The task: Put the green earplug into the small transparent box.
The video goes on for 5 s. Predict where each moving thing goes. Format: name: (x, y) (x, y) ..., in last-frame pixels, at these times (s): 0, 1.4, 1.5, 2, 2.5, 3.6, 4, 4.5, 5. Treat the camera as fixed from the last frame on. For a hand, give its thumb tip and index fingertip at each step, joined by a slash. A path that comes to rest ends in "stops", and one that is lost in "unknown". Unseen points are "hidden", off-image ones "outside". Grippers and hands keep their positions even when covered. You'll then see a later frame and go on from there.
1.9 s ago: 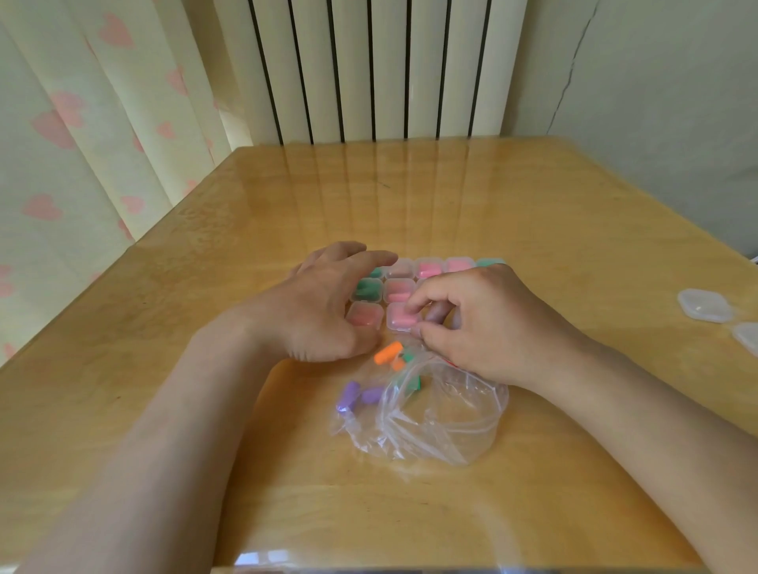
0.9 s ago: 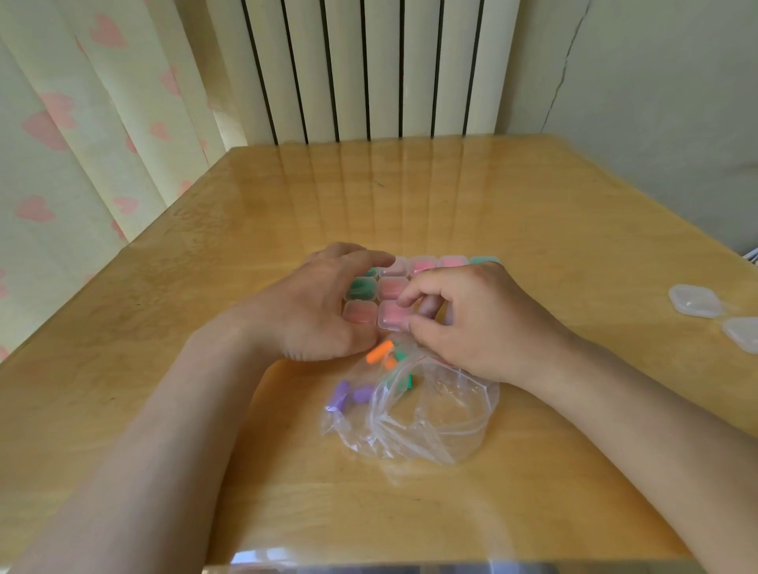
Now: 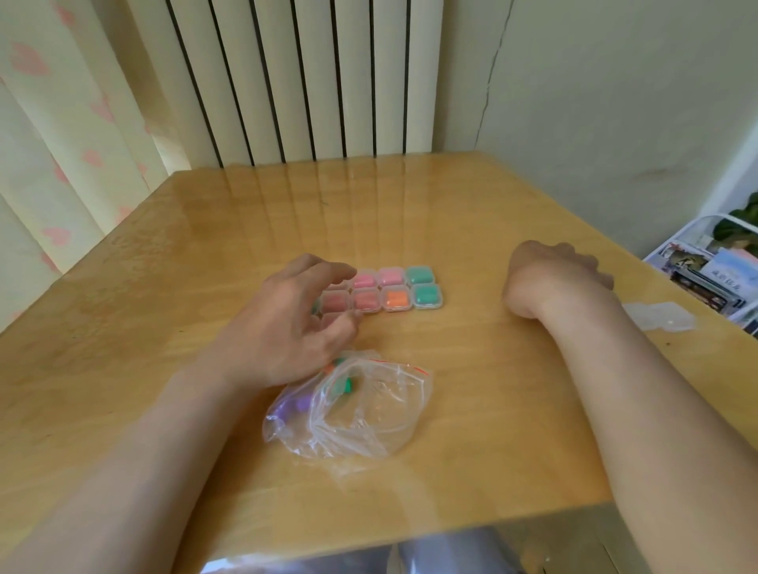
small transparent hinged box: hidden (361, 270) (358, 271) (361, 283) (329, 266) (363, 290) (363, 290) (370, 299) (360, 307)
clear zip plastic bag: (352, 408) (352, 408) (352, 408) (352, 408) (352, 408) (369, 391) (385, 382) (394, 372) (396, 382)
green foam earplug: (346, 386) (346, 386) (346, 386) (346, 386) (346, 386) (386, 353) (401, 341) (376, 289) (367, 302)
green foam earplug: (339, 362) (339, 362) (339, 362) (339, 362) (339, 362) hidden hidden hidden (355, 353)
orange foam earplug: (321, 361) (321, 361) (321, 361) (321, 361) (321, 361) (336, 370) (339, 371) (345, 366) (353, 368)
orange foam earplug: (332, 369) (332, 369) (332, 369) (332, 369) (332, 369) hidden hidden hidden (349, 378)
left hand: (358, 314)/(357, 277) (370, 289)/(358, 249) (368, 289)/(358, 250) (342, 258)/(351, 261) (304, 238)/(309, 222) (347, 272)/(364, 269) (351, 275)/(365, 268) (354, 279)/(371, 256) (360, 280)/(372, 253)
right hand: (534, 299)/(536, 277) (372, 289)/(360, 261) (369, 292)/(359, 260) (380, 304)/(358, 276) (365, 292)/(383, 274) (377, 361)/(389, 372) (401, 343)/(398, 340) (379, 287)/(383, 285) (373, 301)/(375, 303)

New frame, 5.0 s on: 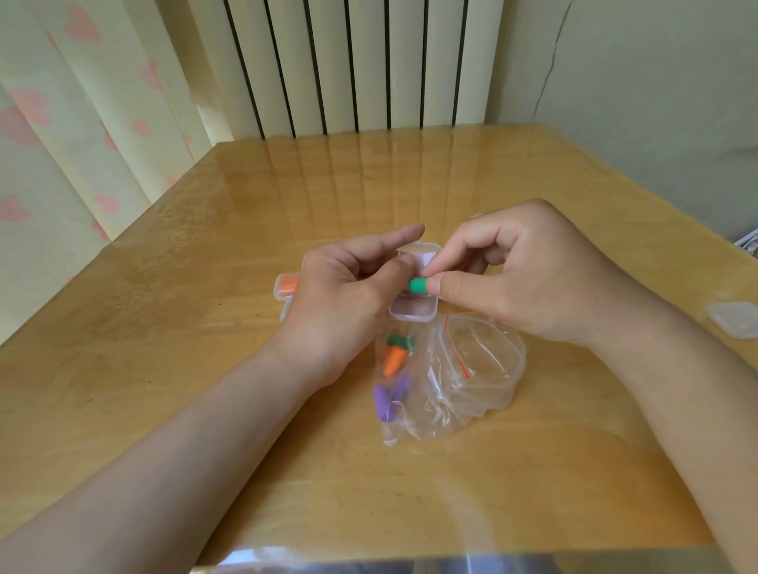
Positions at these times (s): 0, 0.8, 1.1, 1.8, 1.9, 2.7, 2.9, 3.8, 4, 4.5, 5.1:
small transparent hinged box: (415, 291) (401, 278) (407, 266) (424, 238) (423, 241) (405, 265) (400, 264) (406, 261) (407, 260) (409, 260) (420, 250)
clear zip plastic bag: (447, 376) (440, 379) (434, 370) (435, 364) (434, 364) (432, 372) (433, 363) (424, 362) (426, 359) (454, 347) (451, 360)
green foam earplug: (418, 285) (404, 278) (407, 269) (419, 237) (419, 240) (410, 268) (402, 265) (407, 276) (408, 274) (411, 269) (416, 264)
green foam earplug: (400, 341) (400, 341) (387, 340) (385, 341) (386, 340) (389, 340) (392, 338) (408, 338) (412, 338) (457, 269) (420, 266)
orange foam earplug: (397, 356) (394, 355) (388, 353) (381, 353) (380, 354) hidden hidden hidden hidden (396, 350) (398, 350)
orange foam earplug: (392, 367) (391, 367) (388, 367) (389, 366) (389, 365) (388, 363) (387, 362) (391, 363) (393, 364) (405, 364) (408, 365)
left hand: (410, 260)/(425, 230) (394, 250)/(403, 220) (400, 246)/(412, 226) (411, 242)/(428, 242) (409, 244)/(426, 246) (400, 265)/(403, 268) (391, 262)/(395, 262) (394, 272)/(401, 272) (397, 271)/(403, 271) (398, 262)/(403, 267) (415, 256)/(425, 257)
right hand: (425, 284)/(428, 287) (401, 286)/(415, 275) (410, 272)/(425, 273) (424, 242)/(427, 241) (422, 247)/(422, 242) (413, 337)/(425, 368) (412, 325)/(393, 352) (431, 331)/(437, 343) (429, 326)/(429, 340) (475, 259)/(444, 269) (428, 276)/(429, 255)

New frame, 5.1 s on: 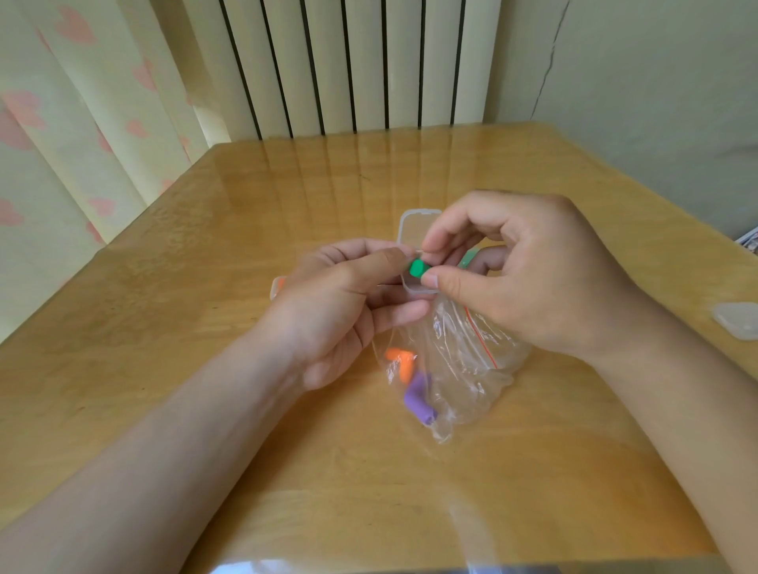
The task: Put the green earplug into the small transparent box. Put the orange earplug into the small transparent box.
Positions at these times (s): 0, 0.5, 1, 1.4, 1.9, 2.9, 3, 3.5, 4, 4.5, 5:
small transparent hinged box: (418, 252) (415, 251) (412, 249) (430, 255) (423, 247) (425, 263) (426, 265) (448, 348) (430, 306) (420, 312) (419, 309)
clear zip plastic bag: (451, 365) (450, 365) (453, 358) (456, 362) (457, 364) (455, 364) (456, 365) (481, 460) (482, 452) stops
green foam earplug: (415, 266) (420, 261) (419, 254) (436, 261) (420, 249) (423, 252) (425, 255) (442, 343) (427, 302) (417, 306) (418, 304)
green foam earplug: (418, 269) (415, 280) (417, 271) (431, 275) (420, 258) (431, 273) (432, 276) (452, 357) (429, 316) (420, 318) (415, 315)
orange foam earplug: (397, 354) (397, 356) (397, 355) (397, 355) (398, 355) (398, 355) (398, 356) (412, 425) (410, 409) stops
orange foam earplug: (406, 370) (406, 371) (406, 369) (406, 369) (407, 369) (406, 370) (406, 371) (415, 448) (406, 441) stops
left hand: (413, 258)/(424, 259) (410, 257)/(418, 258) (413, 265)/(415, 257) (419, 255)/(431, 236) (402, 225)/(428, 233) (429, 275)/(421, 242) (441, 284)/(423, 246) (419, 271)/(429, 274) (375, 266)/(395, 263) (370, 265)/(392, 262) (360, 258)/(382, 256)
right hand: (427, 278)/(428, 257) (429, 269)/(421, 260) (428, 243)/(452, 232) (437, 238)/(426, 231) (436, 242)/(424, 234) (435, 265)/(432, 245) (435, 267)/(433, 247) (455, 351)/(441, 329) (433, 305)/(440, 290) (420, 296)/(426, 292) (418, 305)/(423, 295)

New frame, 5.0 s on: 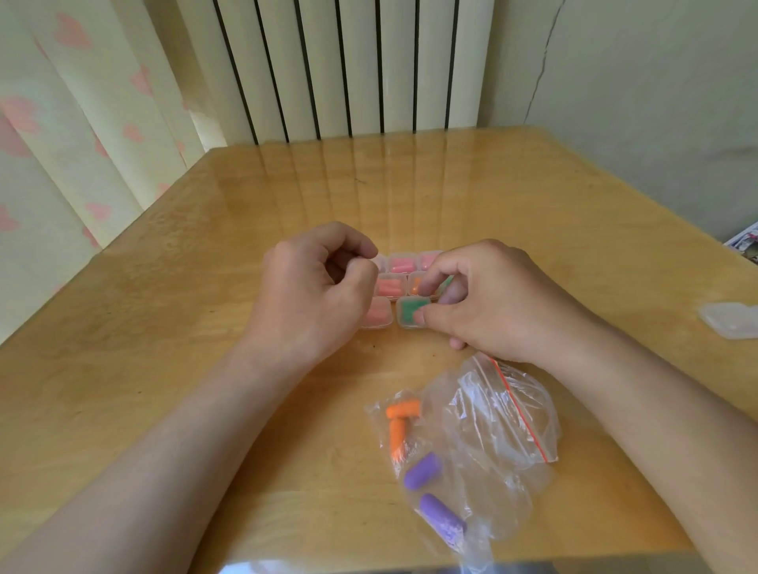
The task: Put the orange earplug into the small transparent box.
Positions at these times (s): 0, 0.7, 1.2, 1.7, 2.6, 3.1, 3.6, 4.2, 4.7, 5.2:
small transparent hinged box: (727, 320) (727, 320) (727, 320) (625, 284) (439, 219) (430, 245) (417, 254) (397, 255) (404, 266) (399, 253)
clear zip plastic bag: (474, 450) (474, 450) (474, 450) (474, 450) (474, 450) (474, 450) (474, 450) (477, 455) (444, 331) (454, 326)
orange foam earplug: (404, 408) (404, 408) (404, 408) (404, 408) (404, 408) (404, 408) (404, 408) (404, 408) (403, 356) (402, 307)
orange foam earplug: (398, 438) (398, 438) (398, 438) (398, 438) (398, 438) (398, 438) (398, 438) (398, 438) (399, 379) (400, 324)
left hand: (355, 261)/(376, 259) (368, 261)/(386, 256) (466, 263)/(488, 260) (520, 279)/(529, 282) (455, 200)/(440, 197) (433, 243)/(429, 226) (379, 215)/(394, 200) (377, 233)/(396, 214) (385, 247)/(403, 236) (383, 236)/(397, 226)
right hand: (412, 307)/(418, 297) (440, 278)/(426, 284) (468, 257)/(466, 261) (704, 325)/(676, 303) (452, 216)/(434, 200) (441, 252)/(428, 225) (438, 294)/(411, 238) (482, 376)/(476, 365) (461, 292)/(487, 289) (433, 295)/(436, 306)

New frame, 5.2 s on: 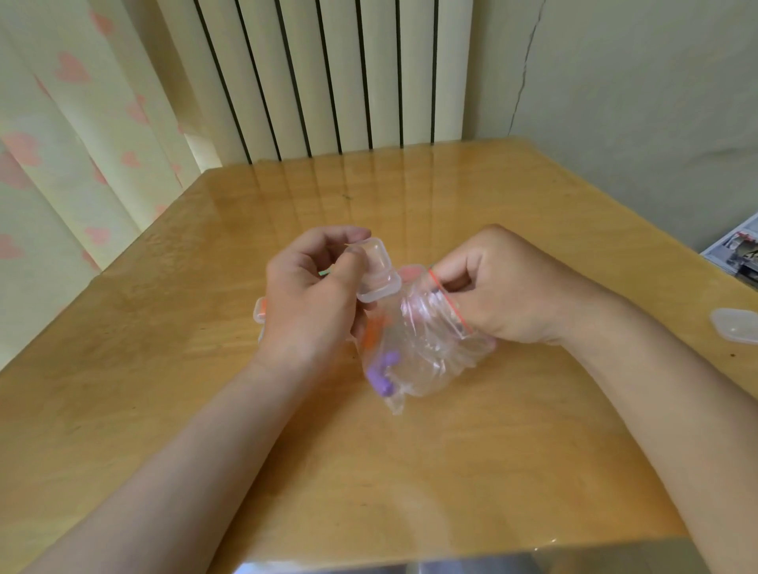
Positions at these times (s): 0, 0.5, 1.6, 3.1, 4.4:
small transparent hinged box: (373, 270) (345, 276) (355, 300) (393, 306) (402, 301)
clear zip plastic bag: (419, 337) (429, 267) (425, 277) (407, 396) (419, 392)
orange foam earplug: (374, 321) (399, 257) (398, 254) (432, 377) (408, 315)
orange foam earplug: (370, 337) (388, 271) (391, 273) (360, 389) (364, 386)
left hand: (356, 254)/(368, 245) (328, 268)/(360, 245) (390, 261)/(406, 257) (409, 290)/(413, 274) (404, 314)/(416, 259)
right hand: (400, 309)/(404, 319) (436, 230)/(417, 222) (422, 284)/(415, 267) (447, 368)/(431, 367) (411, 314)/(395, 305)

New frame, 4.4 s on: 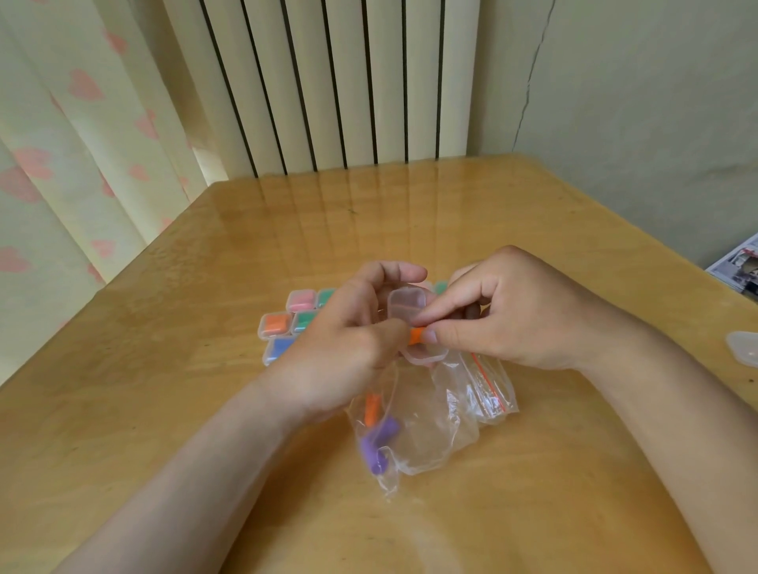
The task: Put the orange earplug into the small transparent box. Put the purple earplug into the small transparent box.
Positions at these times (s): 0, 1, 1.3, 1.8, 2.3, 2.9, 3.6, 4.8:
small transparent hinged box: (415, 325) (381, 308) (331, 283) (383, 333) (373, 319) (356, 290) (413, 333) (410, 316)
clear zip plastic bag: (429, 417) (405, 395) (433, 322) (448, 282) (436, 291) (395, 392) (431, 403) (431, 403)
orange foam earplug: (417, 336) (397, 318) (350, 292) (392, 334) (383, 326) (367, 297) (417, 338) (408, 324)
orange foam earplug: (372, 409) (399, 360) (407, 345) (429, 295) (436, 291) (440, 413) (454, 294) (416, 334)
left hand: (414, 334)/(426, 278) (386, 319)/(403, 286) (333, 290)/(351, 253) (390, 330)/(401, 304) (403, 318)/(396, 301) (364, 298)/(372, 260) (422, 345)/(423, 302) (416, 334)/(420, 298)
right hand: (420, 335)/(405, 326) (401, 352)/(479, 395) (449, 330)/(402, 297) (454, 248)/(438, 291) (441, 302)/(438, 301) (424, 418)/(427, 411) (461, 296)/(423, 301) (427, 328)/(417, 331)

